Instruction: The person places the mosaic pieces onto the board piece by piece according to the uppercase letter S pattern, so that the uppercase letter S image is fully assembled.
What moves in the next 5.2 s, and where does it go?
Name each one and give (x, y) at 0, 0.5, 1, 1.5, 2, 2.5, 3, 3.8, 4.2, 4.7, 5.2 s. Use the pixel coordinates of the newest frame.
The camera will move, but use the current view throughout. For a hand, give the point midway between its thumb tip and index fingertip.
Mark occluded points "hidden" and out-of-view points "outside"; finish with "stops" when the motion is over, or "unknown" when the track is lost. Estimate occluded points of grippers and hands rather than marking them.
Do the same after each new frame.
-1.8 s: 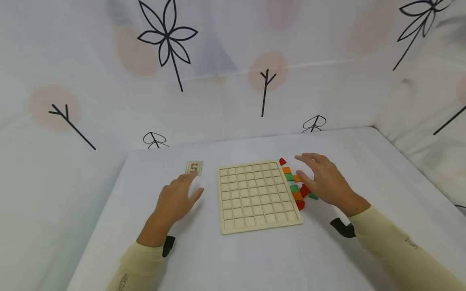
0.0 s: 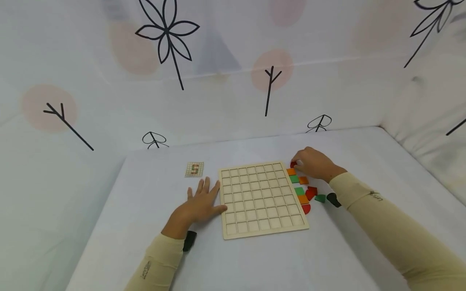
red quarter-circle mosaic piece: (293, 164) (297, 162) (281, 158) (267, 154) (264, 171) (263, 174) stops
right hand: (301, 167) (303, 165) (287, 160) (273, 157) (269, 172) (270, 176) (267, 177) (269, 177) (269, 177) (268, 177) (279, 174)

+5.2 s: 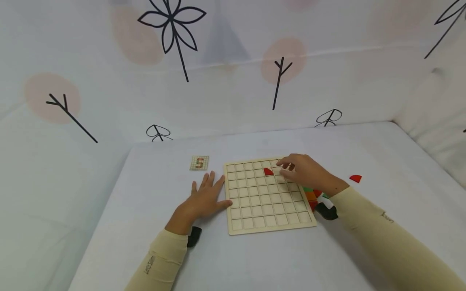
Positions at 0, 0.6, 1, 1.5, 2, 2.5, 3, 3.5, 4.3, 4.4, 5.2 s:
orange square mosaic piece: hidden (299, 168) (299, 168) (299, 168) (299, 168) (301, 168) (301, 169) (302, 169) (300, 164) (295, 163) (262, 160)
left hand: (234, 188) (230, 169) (233, 173) stops
right hand: (286, 170) (310, 167) (307, 161) (309, 165) (307, 168) (309, 169) (309, 168) (311, 170) (306, 164) (303, 163) (269, 159)

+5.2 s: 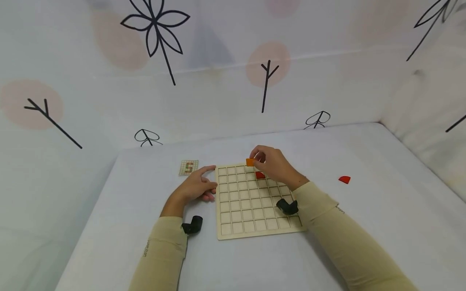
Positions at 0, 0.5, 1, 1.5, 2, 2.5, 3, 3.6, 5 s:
orange square mosaic piece: (250, 162) (251, 173) stops
right hand: (258, 162) (259, 171) (259, 173) (259, 174) (258, 174) (258, 175) (257, 175) (257, 175) (266, 162)

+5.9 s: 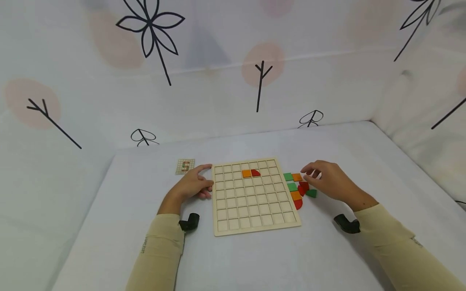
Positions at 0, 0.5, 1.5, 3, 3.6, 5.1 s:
red quarter-circle mosaic piece: (305, 185) (304, 186) (305, 185) (307, 184) (307, 182) (253, 161)
right hand: (309, 177) (310, 187) (311, 187) (311, 185) (311, 184) (259, 159)

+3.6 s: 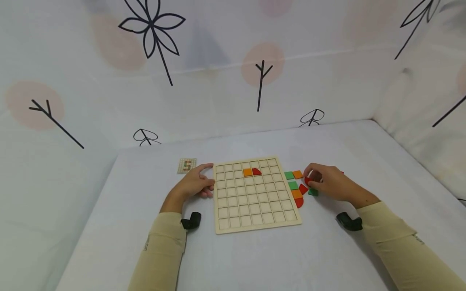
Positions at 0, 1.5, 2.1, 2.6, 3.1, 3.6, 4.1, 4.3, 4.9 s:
red quarter-circle mosaic piece: (308, 181) (254, 160) (238, 159) (240, 169) (239, 173) stops
right hand: (312, 182) (260, 157) (245, 157) (247, 168) (246, 171) stops

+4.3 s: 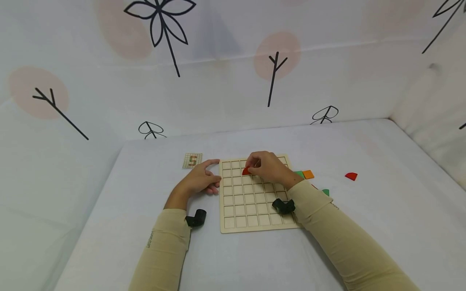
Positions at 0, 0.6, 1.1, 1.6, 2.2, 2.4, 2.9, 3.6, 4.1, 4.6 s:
right hand: (254, 170) (254, 171) (253, 171) (253, 171) (253, 171) (253, 171) (263, 164) (307, 175) (306, 187) (306, 188)

